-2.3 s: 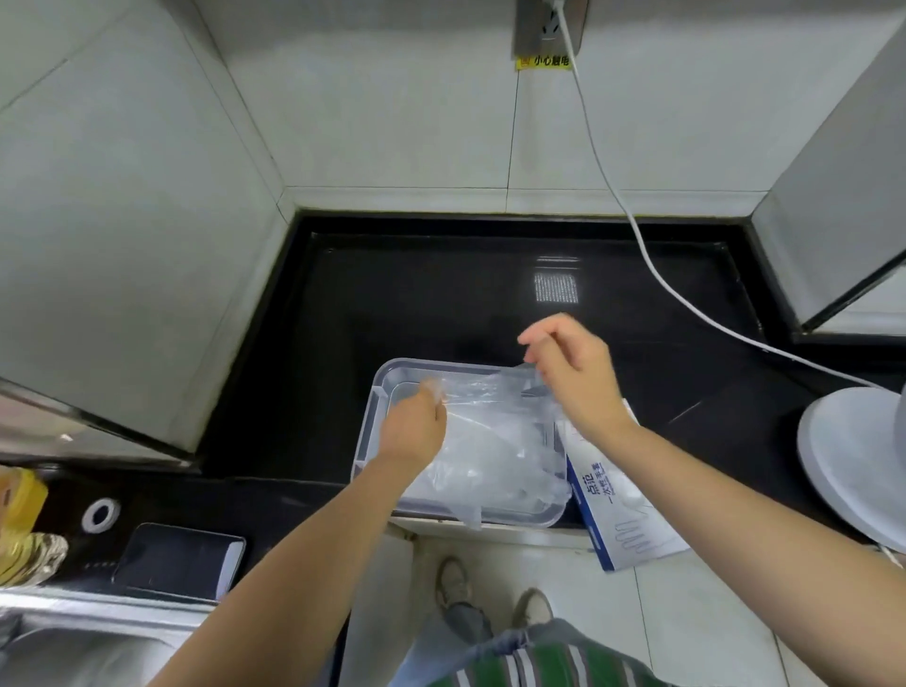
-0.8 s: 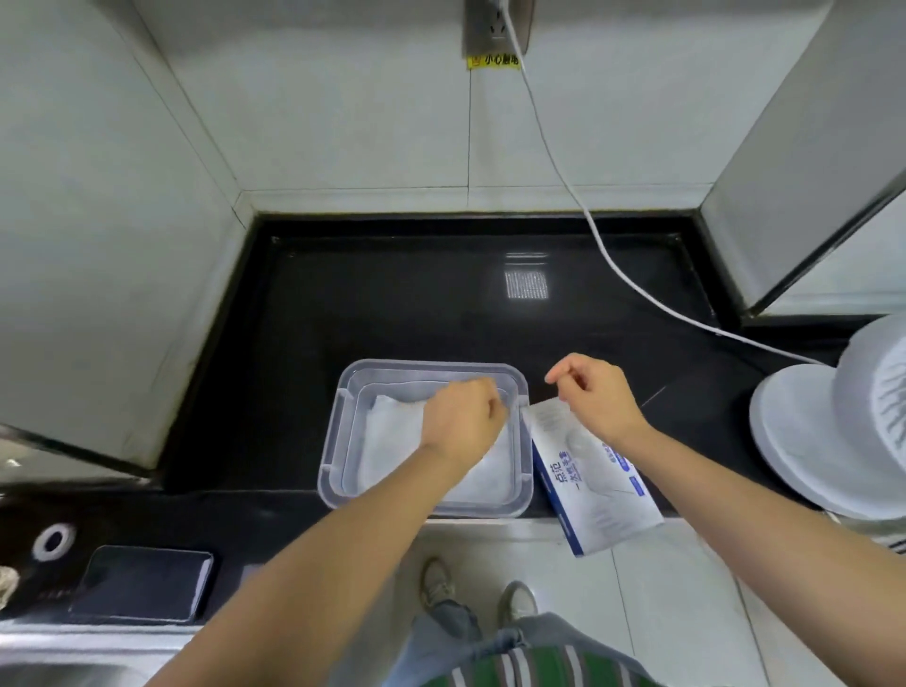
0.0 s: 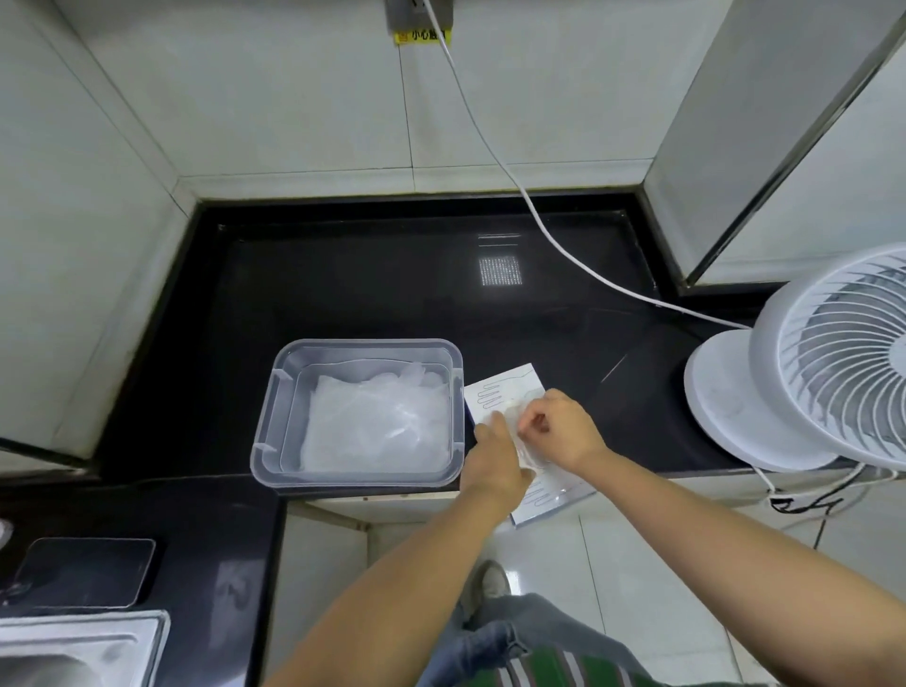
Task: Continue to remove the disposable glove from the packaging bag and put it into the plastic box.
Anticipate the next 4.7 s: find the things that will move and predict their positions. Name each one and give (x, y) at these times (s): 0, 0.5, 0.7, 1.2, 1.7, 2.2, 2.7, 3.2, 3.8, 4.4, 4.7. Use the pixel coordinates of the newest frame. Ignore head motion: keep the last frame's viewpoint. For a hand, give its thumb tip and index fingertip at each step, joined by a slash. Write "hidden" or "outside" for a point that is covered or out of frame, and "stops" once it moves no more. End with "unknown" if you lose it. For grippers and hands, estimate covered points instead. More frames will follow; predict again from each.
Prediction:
clear disposable glove: (521, 432) (525, 404) (529, 354) (523, 363) (448, 387) (397, 400) (376, 421) (379, 422) hidden hidden hidden
left hand: (529, 468)/(500, 416) (532, 467)/(499, 410) (535, 450)/(500, 417) (494, 350)/(478, 315) (400, 344)/(412, 356) (333, 352)/(340, 383) (329, 402)/(334, 372) (362, 450)/(363, 391) (360, 376)/(362, 379) (529, 457)/(507, 414) (524, 481)/(493, 404)
right hand: (524, 425)/(517, 435) (539, 374)/(549, 400) (553, 340)/(553, 362) (528, 351)/(517, 379) (459, 346)/(467, 379) (449, 341)/(439, 337) (386, 410)/(369, 384) (398, 458)/(383, 388) (423, 358)/(417, 361) (536, 434)/(535, 441) (527, 445)/(528, 450)

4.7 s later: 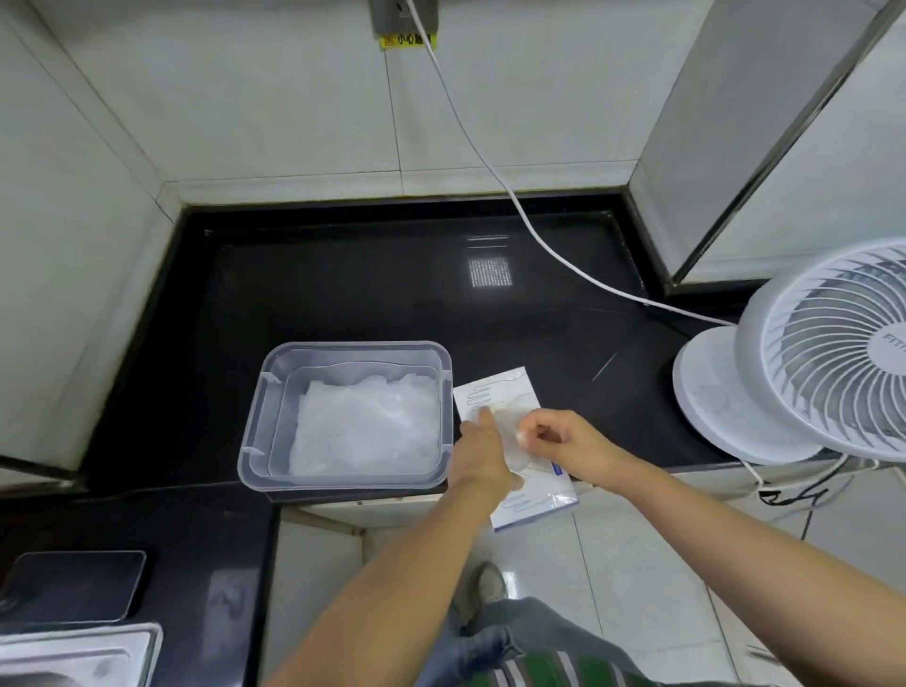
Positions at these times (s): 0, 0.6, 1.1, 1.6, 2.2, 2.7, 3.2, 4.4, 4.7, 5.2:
clear disposable glove: (512, 433) (517, 432) (504, 387) (533, 360) (433, 378) (367, 405) (365, 425) hidden hidden hidden
left hand: (518, 481)/(485, 405) (527, 478)/(485, 405) (530, 479)/(490, 406) (497, 371)/(506, 370) (387, 339)/(399, 342) (311, 362)/(308, 386) (317, 407)/(322, 374) (387, 374)/(390, 372) (502, 416)/(500, 392) (520, 485)/(499, 421)
right hand: (520, 445)/(521, 449) (524, 434)/(532, 443) (523, 408)/(538, 421) (557, 359)/(566, 373) (441, 350)/(458, 378) (425, 344)/(424, 351) (385, 432)/(373, 383) (454, 363)/(446, 368) (519, 440)/(517, 427) (516, 440)/(516, 443)

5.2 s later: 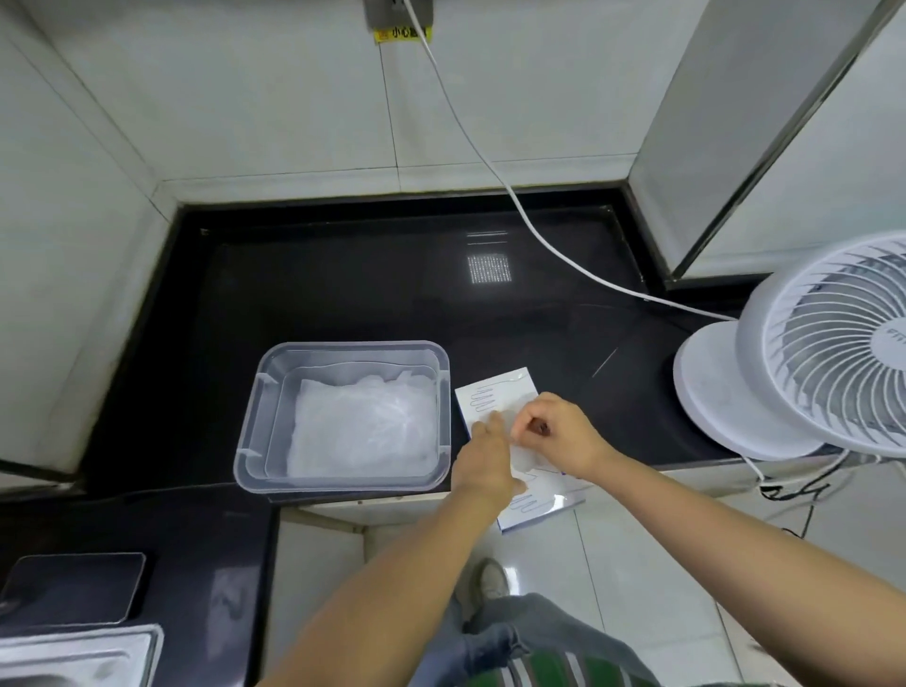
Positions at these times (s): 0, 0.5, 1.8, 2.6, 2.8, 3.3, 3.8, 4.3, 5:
clear disposable glove: (518, 439) (520, 398) (379, 404) (363, 425) (372, 427) (368, 427) hidden hidden hidden
left hand: (520, 484)/(499, 419) (525, 483)/(503, 415) (322, 368)/(331, 383) (322, 405)/(311, 379) (338, 419)/(352, 384) (333, 473)/(346, 392) (385, 370)/(387, 373) (520, 477)/(497, 411) (526, 486)/(494, 411)
right hand: (515, 438)/(515, 441) (527, 400)/(538, 410) (424, 397)/(414, 381) (380, 448)/(361, 392) (384, 463)/(362, 397) (379, 464)/(380, 396) (454, 375)/(448, 382) (524, 443)/(517, 448) (529, 407)/(531, 412)

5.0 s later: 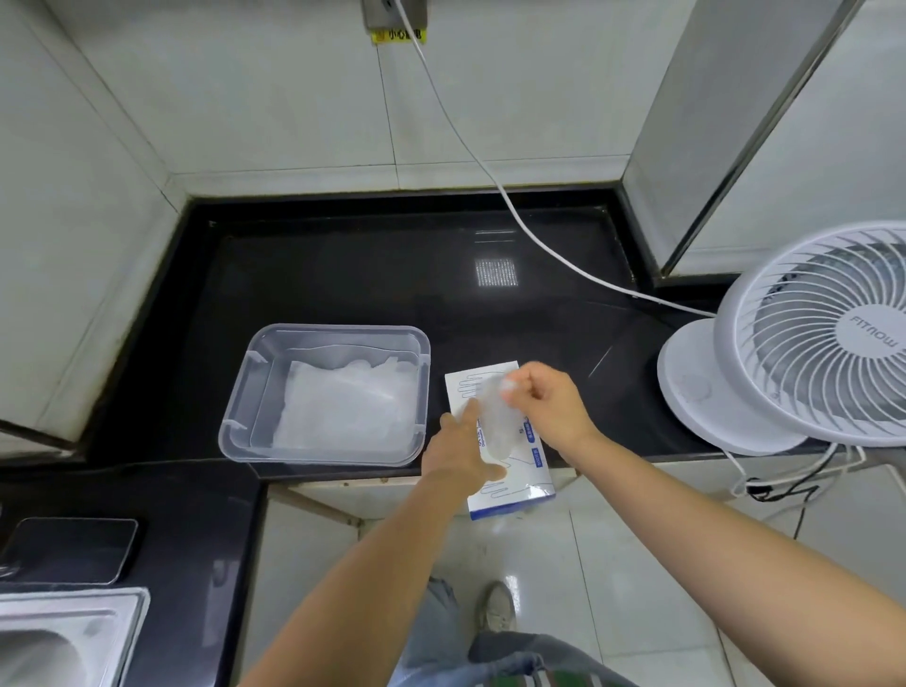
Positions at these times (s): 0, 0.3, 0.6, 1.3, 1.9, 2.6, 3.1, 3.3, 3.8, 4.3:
clear disposable glove: (498, 411) (503, 366) (506, 368) (433, 389) (376, 388) (353, 411) (355, 406) (357, 403) (362, 417) hidden
left hand: (504, 469)/(476, 397) (505, 466)/(471, 407) (479, 393)/(496, 383) (403, 351)/(426, 349) (339, 367)/(357, 320) (329, 345)/(335, 358) (312, 377)/(311, 359) (318, 374)/(329, 351) (338, 432)/(343, 383) (438, 383)/(448, 361)
right hand: (508, 391)/(509, 396) (525, 344)/(522, 332) (518, 365)/(523, 338) (442, 339)/(427, 366) (374, 374)/(390, 355) (369, 389)/(374, 348) (357, 423)/(365, 379) (360, 435)/(358, 382) (350, 393)/(349, 375) (474, 425)/(493, 400)

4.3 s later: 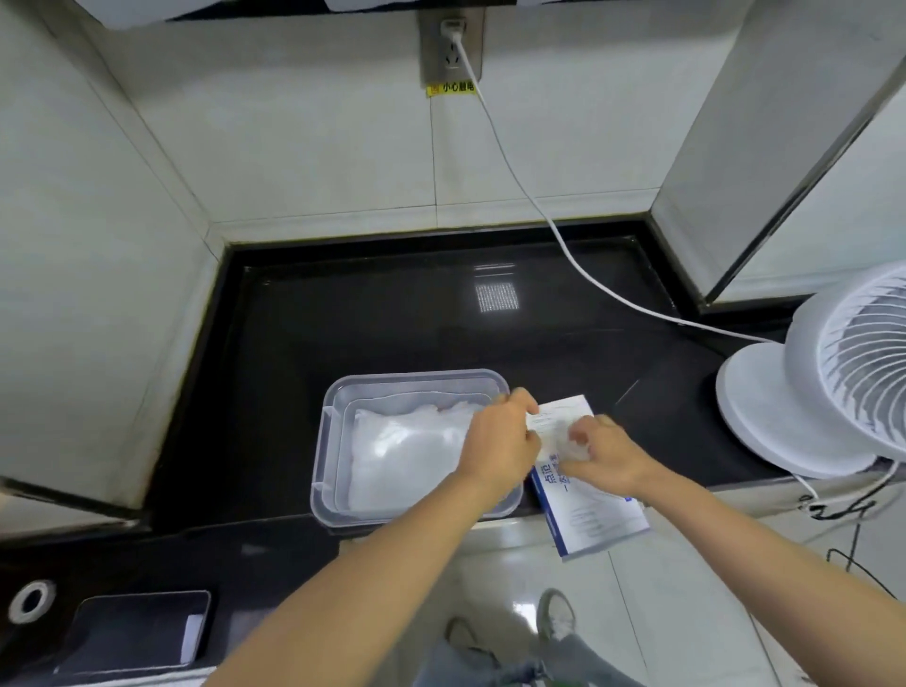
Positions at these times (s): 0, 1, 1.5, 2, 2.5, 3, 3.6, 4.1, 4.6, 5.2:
clear disposable glove: hidden (587, 424) (604, 388) (503, 410) (434, 442) (425, 452) (424, 457) hidden hidden hidden
left hand: (528, 428)/(534, 405) (578, 513)/(550, 450) (561, 439)/(566, 430) (478, 385)/(475, 405) (372, 412)/(372, 440) (394, 434)/(392, 408) (402, 492)/(394, 431) (476, 406)/(475, 411) (574, 491)/(563, 448) (577, 507)/(548, 443)
right hand: (556, 466)/(570, 439) (577, 429)/(581, 437) (619, 390)/(590, 384) (501, 416)/(496, 422) (483, 369)/(470, 360) (435, 490)/(413, 435) (439, 478)/(434, 435) (568, 438)/(559, 427) (575, 465)/(571, 470) (579, 446)/(582, 457)

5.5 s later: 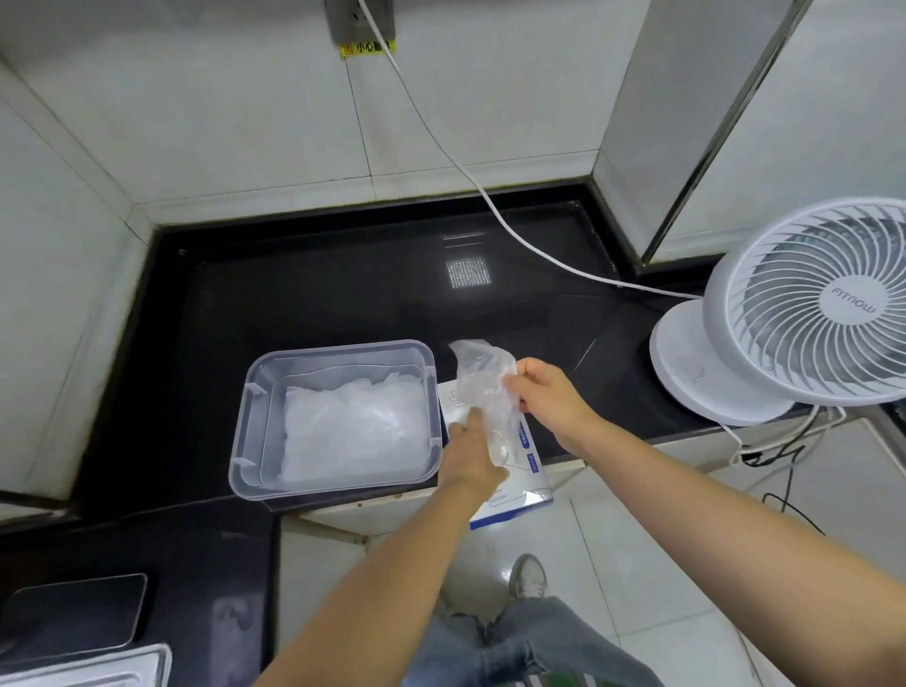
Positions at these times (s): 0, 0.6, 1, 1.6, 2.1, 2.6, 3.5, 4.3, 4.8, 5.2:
clear disposable glove: (486, 388) (472, 352) (403, 380) (347, 413) (364, 425) (368, 422) hidden hidden hidden hidden
clear disposable glove: hidden hidden hidden hidden hidden hidden hidden (493, 437) (494, 426) (508, 399)
left hand: (508, 467)/(478, 405) (425, 333)/(429, 328) (365, 346)/(367, 357) (316, 371)/(318, 391) (307, 395)/(310, 386) (331, 407)/(338, 388) (345, 388)/(344, 385) (501, 477)/(470, 415) stops
right hand: (507, 381)/(501, 387) (499, 368)/(502, 375) (425, 335)/(407, 373) (337, 419)/(343, 356) (342, 363)/(321, 366) (380, 450)/(350, 401) (409, 354)/(398, 363) (493, 429)/(490, 438) (503, 409)/(502, 419) (523, 378)/(502, 389)

